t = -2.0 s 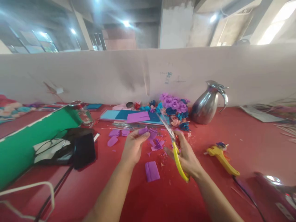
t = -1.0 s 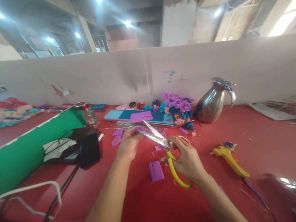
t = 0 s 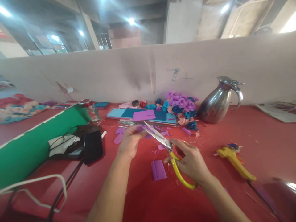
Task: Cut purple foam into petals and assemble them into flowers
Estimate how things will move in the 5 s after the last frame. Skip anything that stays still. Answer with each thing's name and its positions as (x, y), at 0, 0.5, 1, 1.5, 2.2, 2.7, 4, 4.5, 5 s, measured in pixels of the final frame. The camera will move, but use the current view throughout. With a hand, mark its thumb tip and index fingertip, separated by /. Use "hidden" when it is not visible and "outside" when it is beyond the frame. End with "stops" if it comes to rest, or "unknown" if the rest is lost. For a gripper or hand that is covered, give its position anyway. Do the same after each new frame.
yellow and red handled scissors: (172, 152) (172, 152) (173, 153) (173, 153) (178, 150) (182, 159) stops
folded purple foam piece: (144, 128) (141, 129) (141, 129) (140, 130) (154, 132) (174, 138) (179, 145) (180, 145) (174, 143)
left hand: (150, 131)/(148, 131) (149, 131)/(148, 131) (148, 132)/(147, 132) (147, 134)/(147, 132) (155, 131)/(152, 128) (174, 140)/(169, 138) (174, 146)/(179, 147) (176, 145)/(178, 145) (175, 140)/(173, 139)
right hand: (169, 155)/(168, 143) (170, 156)/(169, 147) (171, 156)/(169, 147) (172, 157)/(169, 148) (181, 153)/(179, 147) (176, 141)/(176, 139) (176, 145)/(175, 144) (176, 146)/(174, 143) (176, 140)/(174, 141)

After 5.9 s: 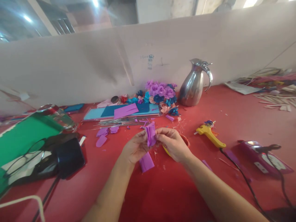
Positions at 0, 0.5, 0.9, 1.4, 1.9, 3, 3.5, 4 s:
yellow and red handled scissors: (167, 148) (167, 148) (167, 148) (167, 148) (167, 148) (167, 148) (158, 145) (160, 145)
folded purple foam piece: (151, 134) (151, 131) (143, 138) (97, 140) hidden hidden (100, 143) hidden
left hand: (151, 135)/(151, 133) (147, 127)/(150, 129) (146, 135)/(146, 132) (100, 137)/(98, 135) (100, 139)/(105, 138) (96, 139)/(100, 135) (104, 141)/(100, 142) (98, 134)/(93, 129)
right hand: (155, 136)/(154, 139) (154, 131)/(155, 132) (151, 138)/(153, 136) (152, 140)/(154, 138) (139, 139)/(137, 139) (126, 128)/(123, 128) (173, 147)/(171, 141) (174, 154)/(173, 148)

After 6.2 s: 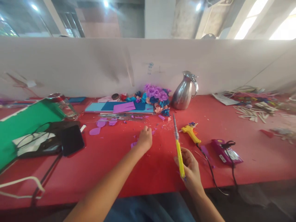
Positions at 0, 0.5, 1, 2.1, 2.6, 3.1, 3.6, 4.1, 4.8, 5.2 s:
yellow and red handled scissors: (178, 143) (170, 144) (165, 143) (160, 149) (160, 149) (160, 149) (163, 142) (165, 142) (147, 146) (146, 145)
folded purple foam piece: (134, 145) (134, 145) (134, 145) (143, 127) (145, 124) (146, 126) (139, 125) (134, 124) (132, 123) (132, 122)
bunch of purple foam scraps: (149, 131) (87, 175) hidden hidden hidden hidden hidden hidden hidden hidden
left hand: (150, 138)/(155, 136) (89, 175)/(94, 170) (90, 204)/(101, 200) (143, 128)/(142, 124) (144, 127)/(145, 125) (144, 128)/(146, 124) (138, 125)/(138, 124) (134, 125)/(133, 123) (131, 124)/(131, 121) (131, 123)/(131, 121)
right hand: (175, 158)/(177, 151) (171, 157)/(173, 151) (170, 154)/(170, 146) (146, 129)/(147, 126) (147, 128)/(148, 127) (149, 128)/(147, 127) (161, 142)/(161, 137) (168, 152)/(169, 143) (160, 152)/(145, 152) (157, 150)/(145, 154)

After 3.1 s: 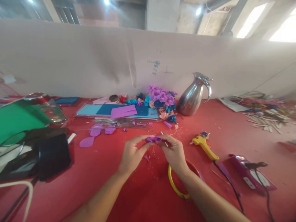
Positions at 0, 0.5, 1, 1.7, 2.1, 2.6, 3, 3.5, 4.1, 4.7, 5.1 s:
yellow and red handled scissors: (172, 169) (174, 160) (176, 160) (161, 176) (160, 173) (159, 174) (158, 172) (159, 170) (163, 169) (174, 154) (178, 157)
folded purple foam piece: (154, 140) (142, 138) (135, 136) (132, 135) (132, 135) (132, 135) (135, 135) (135, 137) (139, 140) (137, 142) (144, 145)
left hand: (152, 142)/(154, 137) (142, 136)/(142, 136) (136, 136)/(136, 133) (134, 134)/(133, 131) (133, 133)/(133, 131) (133, 133)/(133, 131) (136, 132)/(136, 131) (139, 132)/(138, 129) (143, 136)/(142, 132) (142, 136)/(141, 134) (149, 140)/(146, 138)
right hand: (157, 142)/(155, 141) (172, 160)/(171, 152) (182, 174)/(180, 160) (183, 190)/(156, 181) (176, 183)/(155, 182) (176, 183)/(154, 179) (177, 173)/(155, 177) (183, 173)/(156, 176) (177, 164)/(164, 193) (175, 151)/(175, 149) (147, 141)/(148, 144)

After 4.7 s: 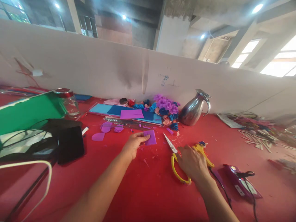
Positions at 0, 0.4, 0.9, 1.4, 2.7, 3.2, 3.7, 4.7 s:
yellow and red handled scissors: (176, 155) (180, 157) (180, 157) (180, 157) (156, 143) (152, 147) (153, 148) (154, 148)
folded purple foam piece: (150, 138) (155, 141) (154, 141) (153, 140) (134, 124) (137, 126) (139, 128) (139, 128)
left hand: (151, 135)/(149, 134) (156, 139)/(153, 138) (157, 141)/(155, 139) (157, 140)/(155, 139) (135, 125)/(132, 124) (138, 126)/(137, 123) (142, 128)/(140, 123) (142, 127)/(141, 125)
right hand: (177, 152)/(177, 152) (155, 140)/(154, 143) (157, 143)/(156, 145) (158, 141)/(157, 144) (158, 153)/(152, 145) (154, 159)/(150, 155) (153, 154)/(149, 150) (152, 152)/(151, 151)

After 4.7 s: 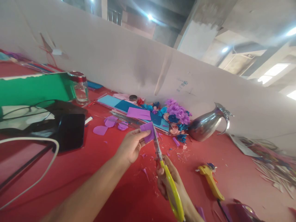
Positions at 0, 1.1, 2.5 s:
yellow and red handled scissors: (161, 162) (162, 163) (181, 157)
folded purple foam piece: (148, 132) (148, 132) (167, 150)
left hand: (151, 131)/(150, 129) (150, 132)/(151, 129) (169, 153)/(168, 152)
right hand: (159, 165)/(154, 162) (158, 166)/(155, 165) (169, 158)/(173, 152)

